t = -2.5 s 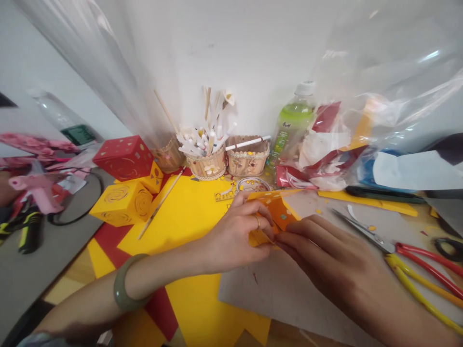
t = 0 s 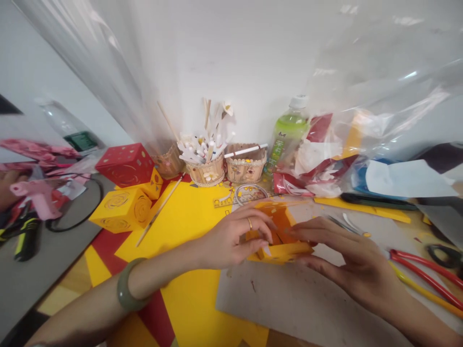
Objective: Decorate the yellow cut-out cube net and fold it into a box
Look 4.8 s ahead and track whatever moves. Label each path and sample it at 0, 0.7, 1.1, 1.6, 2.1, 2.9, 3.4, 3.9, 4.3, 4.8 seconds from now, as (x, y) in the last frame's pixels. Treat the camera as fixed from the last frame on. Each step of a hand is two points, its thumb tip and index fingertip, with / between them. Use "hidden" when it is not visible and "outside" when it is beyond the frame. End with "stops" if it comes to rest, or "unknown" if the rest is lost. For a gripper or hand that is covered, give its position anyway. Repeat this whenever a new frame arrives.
yellow paper box with shape cut-outs: (279, 232) (289, 235) (289, 238) (286, 231) (284, 230) (293, 251) (278, 248) (283, 252) stops
left hand: (270, 243)/(272, 246) (286, 274)/(283, 241) (285, 269)/(278, 237) (282, 263)/(275, 227) (274, 262)/(274, 219) (272, 200)/(271, 207) (273, 261)/(265, 220) (275, 299)/(273, 243) (276, 312)/(268, 237) (263, 297)/(268, 248)
right hand: (300, 256)/(292, 239) (322, 269)/(311, 262) (311, 267)/(319, 241) (303, 254)/(305, 218) (296, 257)/(294, 216) (312, 247)/(311, 231) (295, 272)/(276, 267) (326, 274)/(311, 262) (307, 278)/(303, 260) (309, 282)/(301, 265)

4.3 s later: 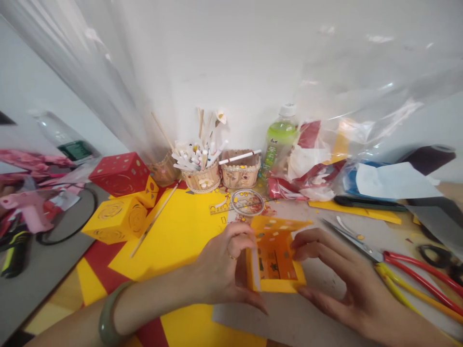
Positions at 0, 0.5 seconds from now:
left hand: (272, 320)/(262, 244) (259, 305)/(262, 255)

